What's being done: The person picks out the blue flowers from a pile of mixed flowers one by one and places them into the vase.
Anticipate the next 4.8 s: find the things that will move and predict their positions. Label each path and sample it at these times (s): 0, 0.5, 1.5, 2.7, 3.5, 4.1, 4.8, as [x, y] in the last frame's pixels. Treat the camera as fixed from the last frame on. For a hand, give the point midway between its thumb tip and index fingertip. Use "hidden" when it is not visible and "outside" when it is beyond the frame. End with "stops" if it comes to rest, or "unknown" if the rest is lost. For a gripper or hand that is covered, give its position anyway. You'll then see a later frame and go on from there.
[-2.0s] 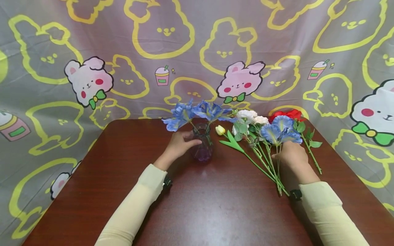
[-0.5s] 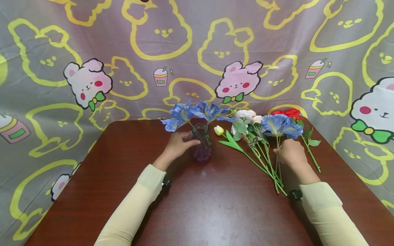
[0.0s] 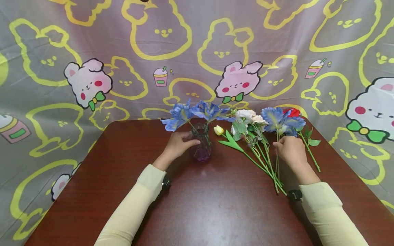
blue artificial iris: [279, 124] [281, 116] [272, 91] [208, 108] [190, 123] [184, 119] [160, 106]
left hand: [198, 138] [198, 138] [198, 137] [199, 139] [199, 133] [195, 131] [176, 117]
right hand: [276, 147] [278, 137] [261, 124] [212, 137] [201, 147] [199, 148] [207, 144]

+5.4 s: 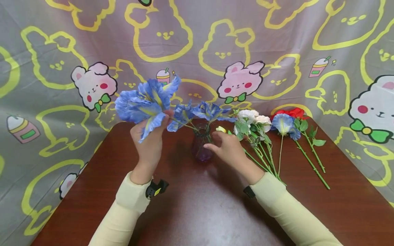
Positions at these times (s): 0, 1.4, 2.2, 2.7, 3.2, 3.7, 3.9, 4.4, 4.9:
blue artificial iris: [148, 107] [174, 112] [180, 110] [183, 110] [182, 111] [179, 112] [178, 114] stops
left hand: [167, 114] [184, 120] [189, 119] [192, 120] [192, 122] [191, 124] [191, 125] [191, 130] [195, 133]

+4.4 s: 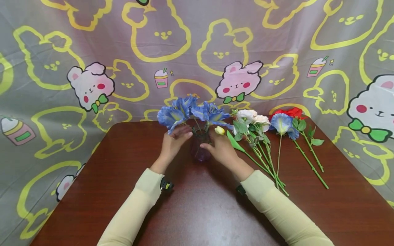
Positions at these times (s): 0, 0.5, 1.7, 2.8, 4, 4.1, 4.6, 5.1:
blue artificial iris: [282, 126] [282, 126] [282, 126] [282, 126] [282, 126] [280, 126] [285, 121] [284, 102]
left hand: [190, 130] [194, 134] [198, 137] stops
right hand: [203, 140] [203, 139] [205, 139] [280, 143] [278, 159] [279, 159] [280, 155] [281, 142]

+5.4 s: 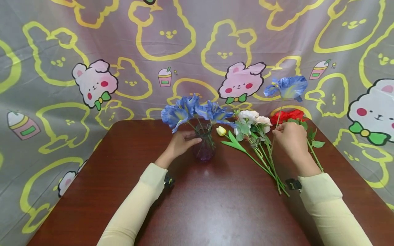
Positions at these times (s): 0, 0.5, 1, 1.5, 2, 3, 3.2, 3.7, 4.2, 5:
blue artificial iris: [286, 91] [272, 75] [245, 83] [222, 97] [210, 106] [193, 122] [193, 122] [180, 114] [159, 105] [188, 114]
left hand: [199, 137] [199, 137] [199, 137] [197, 135] [203, 137] [195, 134] [196, 133] [189, 119] [168, 109] [185, 116]
right hand: [275, 133] [259, 125] [236, 132] [224, 137] [218, 141] [211, 148] [210, 148] [212, 148] [213, 146] [209, 143]

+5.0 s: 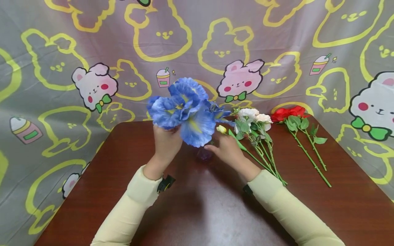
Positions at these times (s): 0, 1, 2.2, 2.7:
blue artificial iris: [183, 114] [201, 121] [206, 121] hidden
left hand: [181, 116] [190, 136] [199, 132] unknown

